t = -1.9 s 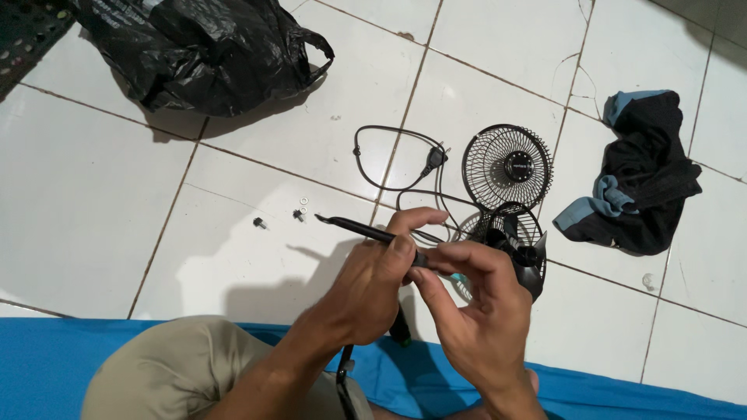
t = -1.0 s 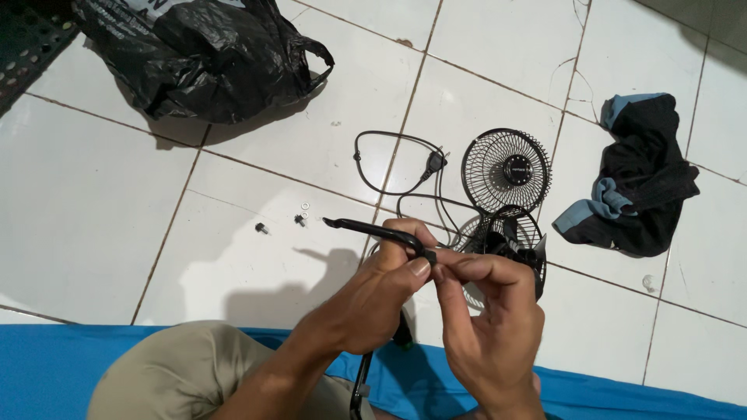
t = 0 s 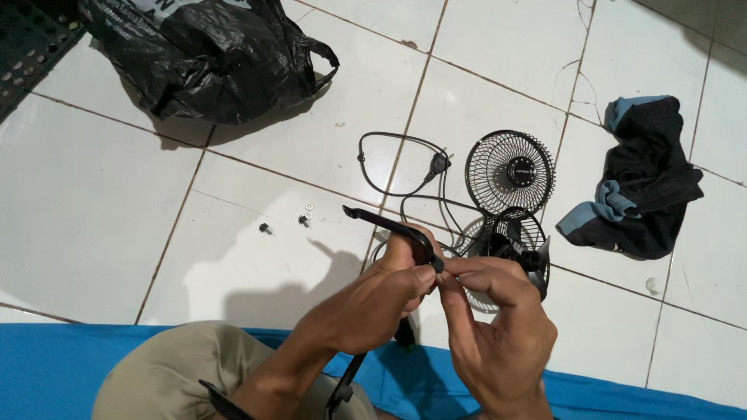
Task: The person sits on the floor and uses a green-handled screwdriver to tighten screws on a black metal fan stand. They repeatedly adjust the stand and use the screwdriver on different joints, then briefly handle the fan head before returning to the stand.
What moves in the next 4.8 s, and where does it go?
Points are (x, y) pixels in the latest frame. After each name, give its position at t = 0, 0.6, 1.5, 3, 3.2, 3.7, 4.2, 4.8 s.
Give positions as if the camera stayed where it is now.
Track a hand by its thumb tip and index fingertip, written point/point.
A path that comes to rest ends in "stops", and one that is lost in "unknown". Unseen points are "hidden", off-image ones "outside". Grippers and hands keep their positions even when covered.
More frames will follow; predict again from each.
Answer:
black metal fan stand: (354, 366) (339, 346) (337, 335) (344, 340) (343, 345) stops
green-handled screwdriver: (405, 333) (399, 309) (438, 264) (442, 256) (445, 261) (451, 263) (461, 268) (462, 272)
left hand: (420, 267)/(431, 262) (379, 220)/(388, 232) (371, 203)/(377, 233) (397, 257)/(394, 221) (403, 267)/(395, 231) (399, 251)/(398, 233) (404, 268)/(401, 227) (413, 268)/(410, 233)
right hand: (445, 277)/(474, 270) (386, 316)/(399, 286) (424, 291)/(443, 233) (457, 286)/(455, 257) (456, 286)/(459, 260) (459, 298)/(462, 250) (453, 300)/(476, 257) (462, 298)/(482, 258)

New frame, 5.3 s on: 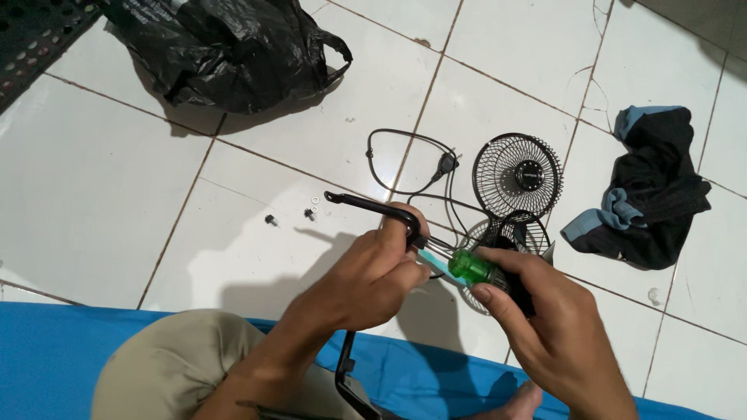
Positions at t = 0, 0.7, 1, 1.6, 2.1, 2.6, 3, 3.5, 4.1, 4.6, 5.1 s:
black metal fan stand: (348, 345) (378, 339) (453, 280) (395, 337) (403, 347) (414, 350) (406, 360) (392, 358) (372, 367) (356, 348) (349, 337)
green-handled screwdriver: (473, 268) (475, 261) (475, 261) (497, 250) (498, 253) (505, 259) (510, 268) (506, 261) (498, 278) (485, 263) (461, 269)
left hand: (422, 270)/(410, 261) (421, 232)/(425, 229) (434, 252)/(438, 229) (433, 247)/(453, 238) (436, 251)/(455, 224) (437, 252)/(444, 244) (438, 253)/(454, 237) (436, 249)/(441, 259) (430, 251)/(440, 260) (408, 231)/(426, 251) (400, 216)/(418, 234)
right hand: (480, 290)/(489, 256) (468, 282)/(486, 248) (466, 279)/(478, 245) (488, 249)/(466, 248) (458, 257)/(458, 247) (454, 260)/(465, 244) (457, 271)/(467, 251) (452, 268)/(464, 250) (443, 273)/(455, 254) (452, 282)/(490, 240) (460, 299)/(477, 259)

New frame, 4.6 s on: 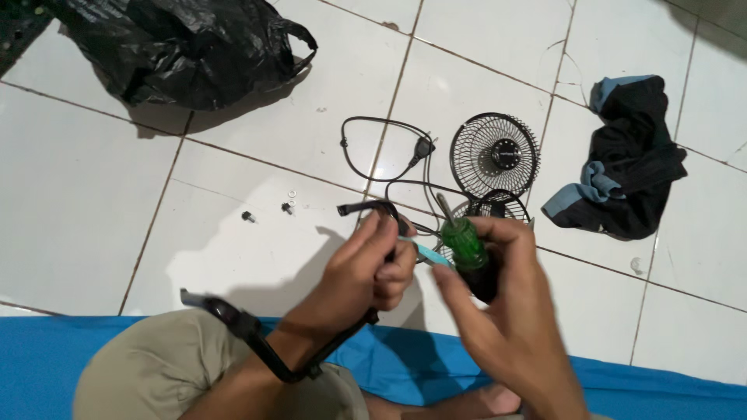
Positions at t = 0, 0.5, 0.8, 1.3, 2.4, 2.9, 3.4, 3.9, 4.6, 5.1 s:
black metal fan stand: (338, 341) (330, 329) (333, 330) (336, 318) (348, 277) (354, 286) (341, 266) (342, 282) (348, 277) (352, 279)
green-handled screwdriver: (465, 245) (440, 254) (438, 251) (443, 242) (462, 222) (468, 232) (481, 207) (485, 236) (494, 241) (500, 236)
left hand: (387, 218)/(406, 237) (377, 202)/(396, 221) (384, 208)/(399, 224) (391, 206)/(392, 224) (420, 185)/(420, 192) (431, 193)/(426, 204) (427, 167)/(426, 180) (439, 185)/(441, 195) (464, 184)/(461, 191) (460, 175)/(464, 184)
right hand: (432, 267)/(468, 222) (440, 284)/(455, 242) (443, 279)/(453, 241) (450, 266)/(452, 226) (468, 242)/(480, 214) (468, 259)/(478, 232) (490, 237)/(499, 205) (472, 259)/(500, 223) (514, 256)/(488, 231) (492, 266)/(502, 220)

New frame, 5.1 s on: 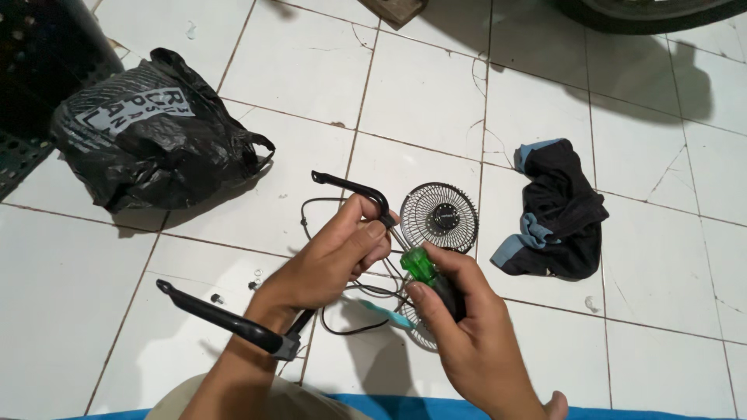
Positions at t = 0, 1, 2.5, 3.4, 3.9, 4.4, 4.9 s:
black metal fan stand: (301, 323) (302, 327) (301, 327) (295, 325) (329, 345) (330, 348) (315, 323)
green-handled screwdriver: (420, 267) (420, 263) (428, 278) (467, 287) (471, 289) (477, 309) (467, 298)
left hand: (378, 224)/(388, 230) (370, 216)/(374, 232) (385, 227)/(389, 243) (370, 227)/(402, 204) (414, 259)/(449, 225) (425, 269)/(464, 239) (383, 258)/(450, 229)
right hand: (416, 293)/(421, 255) (421, 296)/(439, 258) (438, 298)/(446, 258) (427, 293)/(432, 262) (428, 272)/(425, 259) (428, 277)/(432, 264) (406, 296)/(422, 257)

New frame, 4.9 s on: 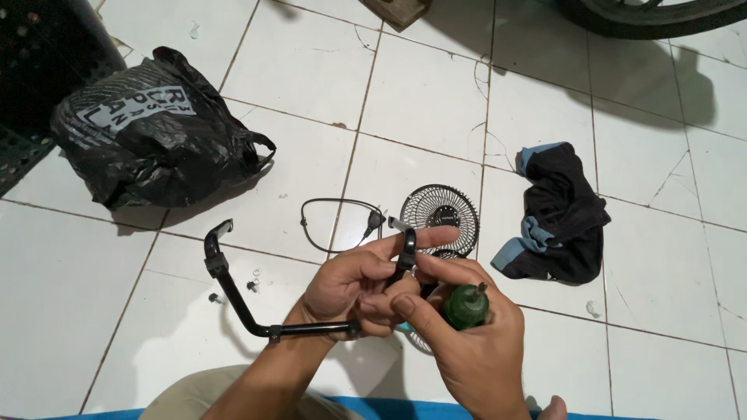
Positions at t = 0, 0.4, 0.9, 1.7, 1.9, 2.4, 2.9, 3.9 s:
black metal fan stand: (313, 329) (324, 330) (329, 322) (326, 319) (327, 319) (312, 326) (319, 326) (360, 329)
green-handled screwdriver: (466, 307) (471, 300) (469, 277) (439, 269) (440, 268) (438, 285) (435, 298) (480, 281)
left hand: (382, 265)/(449, 237) (399, 257)/(451, 238) (396, 238)/(419, 237) (387, 218)/(408, 237) (389, 220)/(406, 237) (396, 233)/(397, 251) (401, 234)/(406, 253) (422, 243)/(462, 274)
right hand: (404, 303)/(421, 265) (418, 295)/(427, 264) (437, 291)/(467, 254) (438, 296)/(449, 259) (441, 298)/(450, 262) (434, 309)/(449, 271) (429, 324)/(435, 270) (446, 266)/(437, 274)

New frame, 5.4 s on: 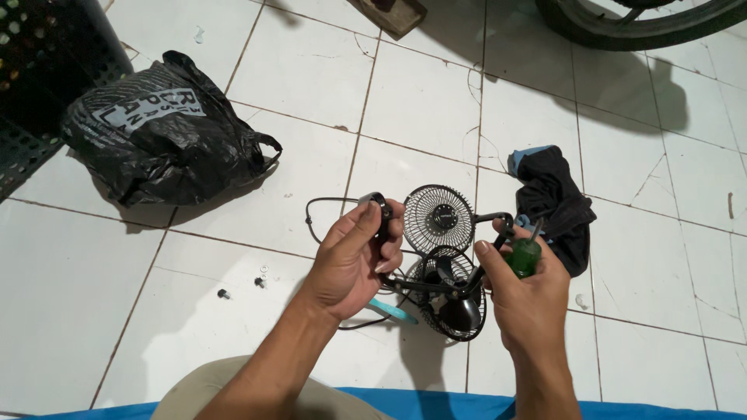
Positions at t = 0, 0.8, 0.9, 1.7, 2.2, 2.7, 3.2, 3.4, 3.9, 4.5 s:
black metal fan stand: (426, 287) (397, 275) (395, 272) (390, 278) (383, 270) (383, 255) (381, 267) (382, 265) (385, 275) (387, 276)
green-handled screwdriver: (524, 257) (436, 256) (434, 254) (426, 261) (425, 269) (428, 275) (421, 273) (424, 272) (467, 281) (491, 272)
left hand: (372, 206)/(395, 213) (382, 212)/(408, 213) (383, 212)/(409, 214) (388, 219)/(404, 225) (391, 232)/(402, 235) (386, 227)/(402, 231) (390, 234)/(402, 236) (393, 235)/(403, 240) (343, 195)/(368, 227) (318, 185)/(343, 219)
right hand: (483, 245)/(498, 228) (430, 278)/(448, 244) (430, 278)/(445, 246) (426, 284)/(437, 250) (438, 281)/(433, 265) (451, 282)/(435, 264) (424, 290)/(433, 264) (428, 287)/(433, 262) (434, 286)/(445, 247) (449, 258)/(457, 242)

